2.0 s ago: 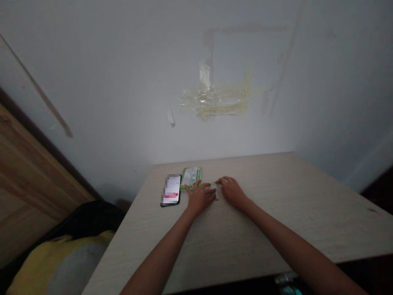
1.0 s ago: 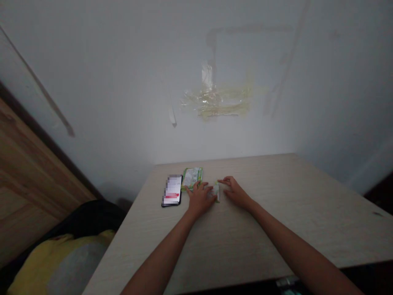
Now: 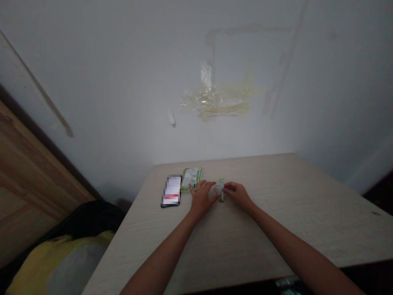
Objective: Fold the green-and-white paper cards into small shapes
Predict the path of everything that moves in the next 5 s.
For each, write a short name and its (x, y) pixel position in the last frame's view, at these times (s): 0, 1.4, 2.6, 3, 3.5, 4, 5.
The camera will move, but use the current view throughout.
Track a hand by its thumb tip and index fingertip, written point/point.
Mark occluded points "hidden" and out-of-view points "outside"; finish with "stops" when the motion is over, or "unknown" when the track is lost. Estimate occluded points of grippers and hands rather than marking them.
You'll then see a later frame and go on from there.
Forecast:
left hand: (217, 196)/(216, 185) (220, 196)/(218, 190) (216, 192)/(216, 189) (214, 192)/(216, 187) (211, 197)/(217, 191) (212, 196)/(214, 196) (218, 200)/(216, 194)

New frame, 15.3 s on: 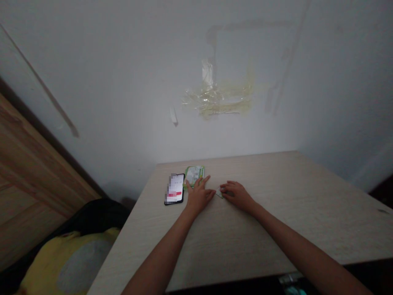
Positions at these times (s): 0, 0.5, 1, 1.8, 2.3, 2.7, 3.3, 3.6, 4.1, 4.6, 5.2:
right hand: (224, 195)/(221, 193) (223, 195)/(221, 193) (224, 194)/(221, 193) (223, 194)/(219, 192) (229, 191)/(224, 190) (229, 193)/(223, 192) (228, 191)/(223, 189) (226, 191)/(220, 186) (230, 190)/(228, 189) (231, 192)/(226, 190) (226, 192)/(219, 186)

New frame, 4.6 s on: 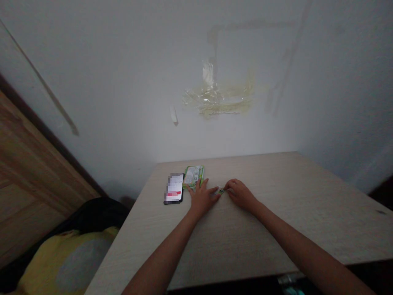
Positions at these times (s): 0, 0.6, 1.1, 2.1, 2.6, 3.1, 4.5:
right hand: (230, 192)/(226, 190) (226, 192)/(219, 186) (228, 191)/(223, 187) (224, 193)/(221, 193) (224, 192)/(221, 193) (224, 192)/(222, 193) (223, 189)/(224, 189)

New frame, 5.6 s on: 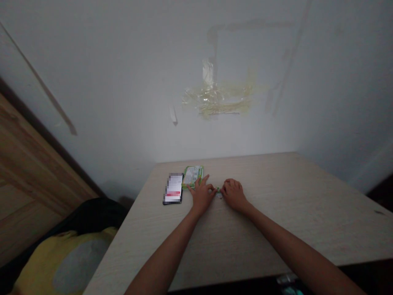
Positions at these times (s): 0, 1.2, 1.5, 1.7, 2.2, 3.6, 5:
left hand: (216, 191)/(215, 192) (217, 191)/(215, 192) (218, 191)/(215, 192) (217, 191)/(215, 191) (218, 191)/(216, 189) (218, 199)/(221, 196) (217, 194)/(219, 190)

